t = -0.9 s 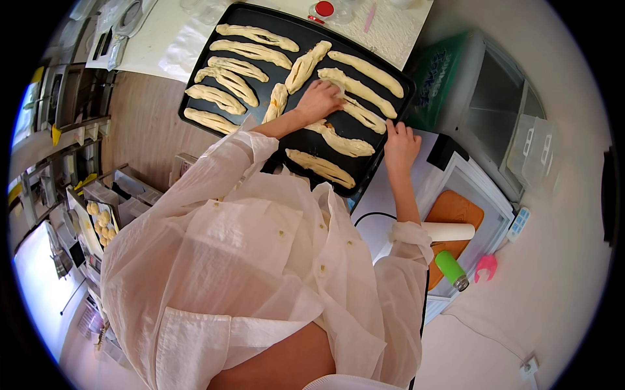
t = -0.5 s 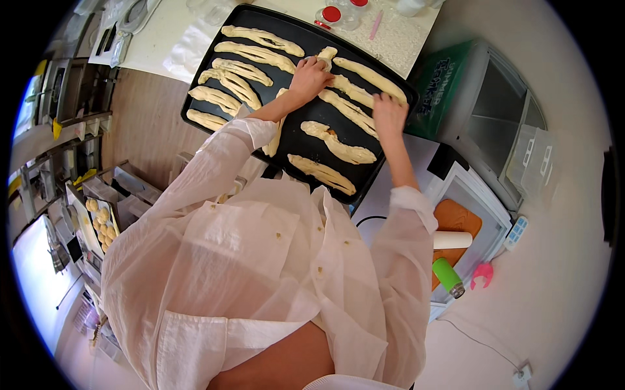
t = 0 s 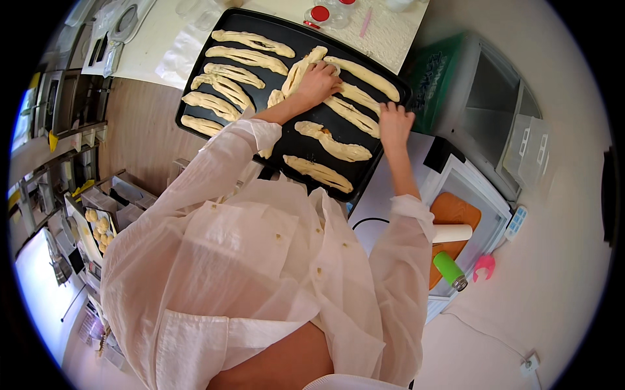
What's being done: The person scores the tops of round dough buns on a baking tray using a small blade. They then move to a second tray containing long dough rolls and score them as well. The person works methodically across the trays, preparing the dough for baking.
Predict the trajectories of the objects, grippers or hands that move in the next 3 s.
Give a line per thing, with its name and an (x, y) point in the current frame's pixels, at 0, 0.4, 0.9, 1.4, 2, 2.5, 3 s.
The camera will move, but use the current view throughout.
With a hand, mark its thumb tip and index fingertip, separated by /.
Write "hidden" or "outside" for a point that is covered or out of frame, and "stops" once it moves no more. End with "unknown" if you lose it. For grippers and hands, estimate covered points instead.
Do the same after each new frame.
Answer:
small scoring blade: hidden hidden hidden hidden hidden (382, 107) (357, 120)
crumpled white tissue: (335, 69) (345, 69) (325, 48) (331, 47) (358, 58) (316, 90) (210, 127)
left hand: (339, 90)/(340, 83) (349, 94)/(349, 83) (335, 69)/(335, 60) (336, 66)/(337, 60) (362, 79)/(362, 71) (310, 74)/(320, 67) (190, 130)/(196, 113)
right hand: (387, 112)/(386, 107) (395, 124)/(393, 116) (381, 84)/(380, 79) (401, 92)/(399, 87) (401, 104)/(400, 97) (391, 123)/(391, 115) (360, 137)/(359, 125)

